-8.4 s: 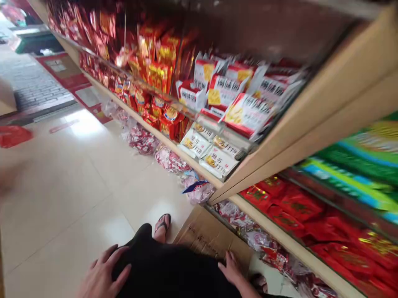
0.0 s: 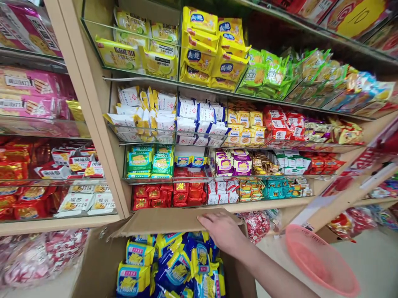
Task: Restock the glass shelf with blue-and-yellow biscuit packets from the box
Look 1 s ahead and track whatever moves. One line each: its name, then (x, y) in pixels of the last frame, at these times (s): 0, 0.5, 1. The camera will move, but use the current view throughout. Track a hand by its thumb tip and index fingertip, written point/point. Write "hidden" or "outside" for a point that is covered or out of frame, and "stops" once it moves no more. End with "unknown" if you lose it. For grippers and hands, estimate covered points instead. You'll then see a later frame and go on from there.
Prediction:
cardboard box: (165, 261) (178, 294) outside
right hand: (209, 226)/(198, 218) (204, 213)/(201, 207) (213, 203)/(215, 201)

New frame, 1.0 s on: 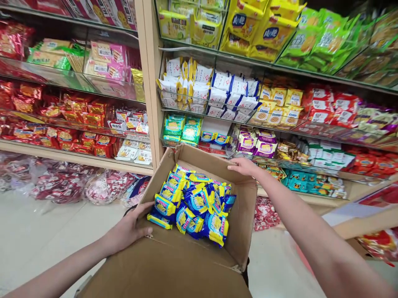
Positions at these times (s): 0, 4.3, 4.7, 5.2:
cardboard box: (190, 223) hidden (198, 171) (188, 176)

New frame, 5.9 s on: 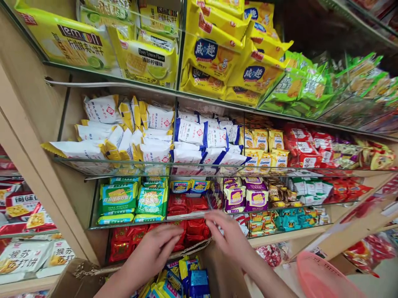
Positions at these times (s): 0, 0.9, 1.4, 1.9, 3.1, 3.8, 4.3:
blue-and-yellow biscuit packet: (200, 185) (192, 192) (189, 184) (187, 184) (183, 190) stops
blue-and-yellow biscuit packet: hidden hidden hidden hidden (172, 291) outside outside
left hand: (178, 236)/(186, 231) (184, 198)/(186, 187) (180, 197)/(182, 181) (182, 196)/(181, 180) outside/(163, 278) (157, 288)/(163, 277) outside/(166, 276)
right hand: (210, 222)/(202, 217) (198, 188)/(193, 188) (188, 190)/(192, 181) (189, 190)/(188, 183) (189, 218)/(186, 219) outside/(173, 292) outside/(177, 286)

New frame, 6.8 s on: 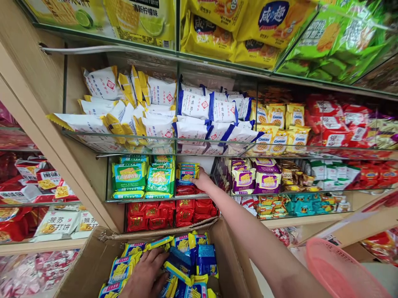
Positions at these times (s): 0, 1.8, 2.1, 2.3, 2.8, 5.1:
blue-and-yellow biscuit packet: hidden hidden (169, 221) (173, 233) (175, 244) (186, 180)
right hand: (190, 179)/(195, 167) (201, 170)/(201, 163) (180, 223)/(185, 206) (182, 239)/(185, 230) (184, 239)/(187, 230) (187, 185)/(199, 162)

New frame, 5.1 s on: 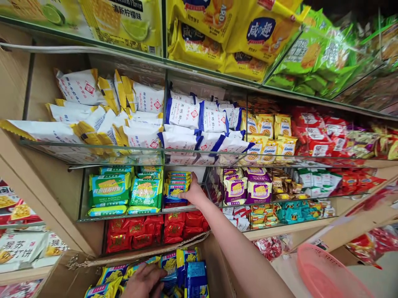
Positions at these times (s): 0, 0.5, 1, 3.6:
blue-and-yellow biscuit packet: hidden hidden (156, 278) (176, 197)
right hand: (177, 197)/(190, 172) (184, 190)/(195, 170) (160, 295)/(162, 258) (181, 199)/(187, 187)

